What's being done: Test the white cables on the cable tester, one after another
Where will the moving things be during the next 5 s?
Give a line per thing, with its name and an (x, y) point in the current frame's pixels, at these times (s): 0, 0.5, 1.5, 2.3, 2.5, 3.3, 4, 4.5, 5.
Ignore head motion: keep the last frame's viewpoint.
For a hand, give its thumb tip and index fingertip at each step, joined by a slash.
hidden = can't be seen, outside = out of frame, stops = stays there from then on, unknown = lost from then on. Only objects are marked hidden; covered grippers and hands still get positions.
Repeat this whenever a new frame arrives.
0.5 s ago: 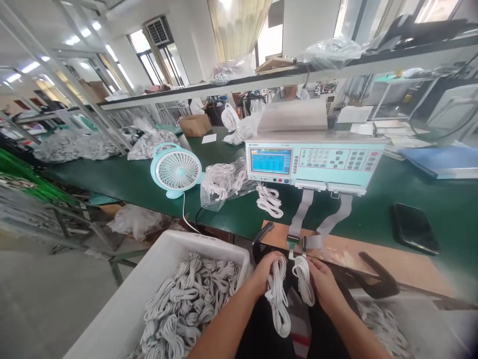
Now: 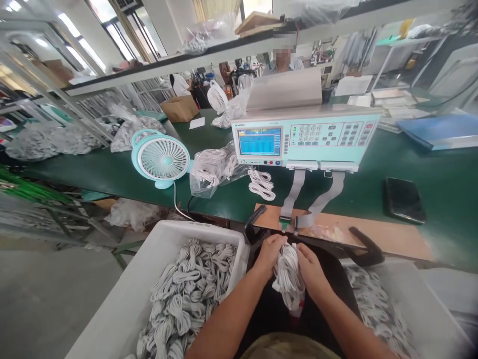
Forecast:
coiled white cable: (286, 267) (314, 290) (297, 284) (297, 256) (295, 253) (296, 254) (296, 253) (293, 247) (302, 261)
coiled white cable: (289, 293) (314, 320) (302, 310) (293, 285) (291, 280) (280, 276) (286, 278) (290, 281) (294, 285)
left hand: (287, 238)/(286, 246) (317, 253)/(316, 267) (296, 257)/(293, 263) (289, 241)/(287, 249) (289, 240)/(287, 247) (285, 236)/(287, 248) (286, 233)/(285, 246) (287, 228)/(282, 242) (290, 235)/(289, 247)
right hand: (290, 245)/(295, 255) (341, 309)/(325, 285) (315, 273)/(303, 277) (296, 240)/(296, 247) (297, 239)/(295, 245) (295, 235)/(295, 242) (294, 236)/(292, 239) unknown

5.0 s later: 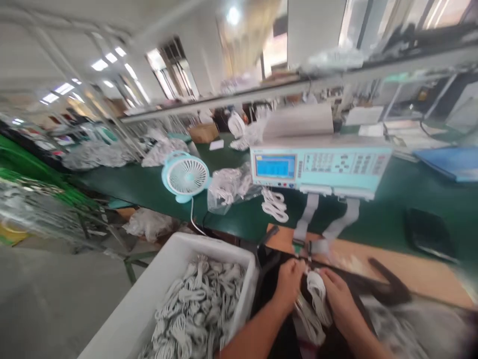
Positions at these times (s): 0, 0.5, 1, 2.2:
coiled white cable: (308, 321) (330, 354) outside (312, 287)
left hand: (304, 261)/(303, 276) (329, 280)/(334, 296) (349, 303)/(347, 319) (301, 278)/(305, 275)
right hand: (318, 275)/(318, 287) outside/(335, 353) unknown

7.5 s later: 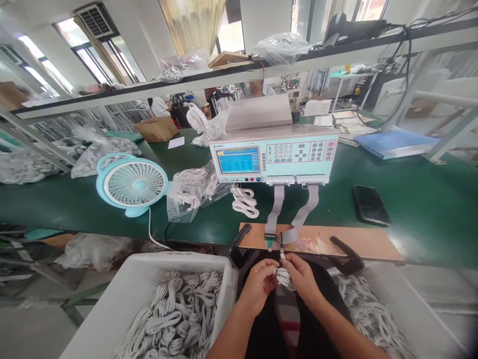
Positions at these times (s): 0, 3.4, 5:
coiled white cable: hidden (211, 307) (272, 292)
coiled white cable: hidden (203, 349) (258, 313)
left hand: (276, 268)/(278, 267) (203, 312)/(204, 290) (270, 301)/(270, 290)
right hand: (282, 259)/(283, 267) (277, 256)/(276, 259) (344, 292)/(345, 288)

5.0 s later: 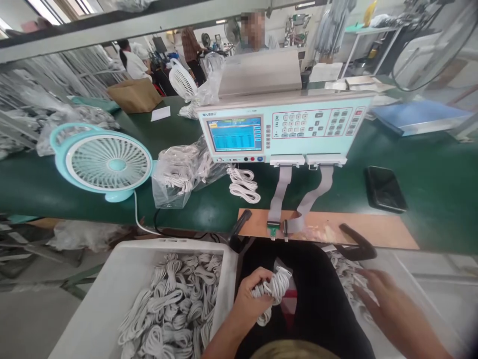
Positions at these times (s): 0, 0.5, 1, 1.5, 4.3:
coiled white cable: (277, 284) (297, 295) (289, 275) (289, 271) hidden
coiled white cable: (263, 307) (281, 303) (262, 305) hidden (293, 311)
left hand: (276, 294)/(275, 282) (302, 307)/(300, 299) (277, 278)/(279, 253) (281, 264)/(290, 257) (288, 262)/(289, 264)
right hand: (354, 283)/(353, 276) (313, 291)/(309, 293) (297, 266)/(299, 274) (288, 251)/(288, 258) unknown

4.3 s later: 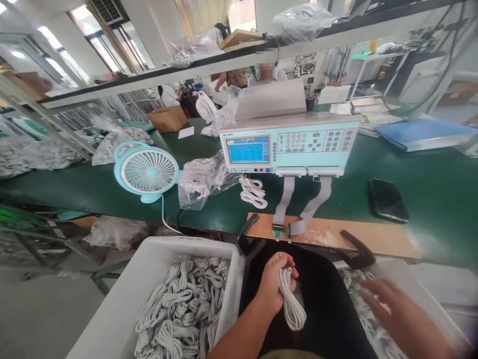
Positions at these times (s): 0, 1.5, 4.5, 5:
coiled white cable: (291, 299) (288, 263) (287, 258) (288, 259)
left hand: (288, 256)/(290, 260) (277, 244)/(276, 258) unknown

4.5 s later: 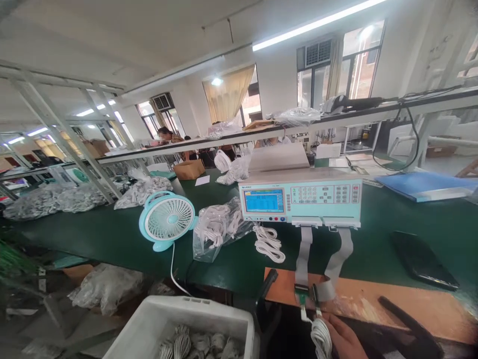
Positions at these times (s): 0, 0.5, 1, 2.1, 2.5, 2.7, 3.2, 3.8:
coiled white cable: (321, 338) (323, 340) outside hidden hidden hidden hidden hidden
coiled white cable: hidden (300, 333) outside outside outside outside outside (325, 346)
right hand: (318, 317)/(314, 321) (319, 319)/(315, 325) outside outside outside outside (337, 339)/outside (320, 319)/(317, 325)

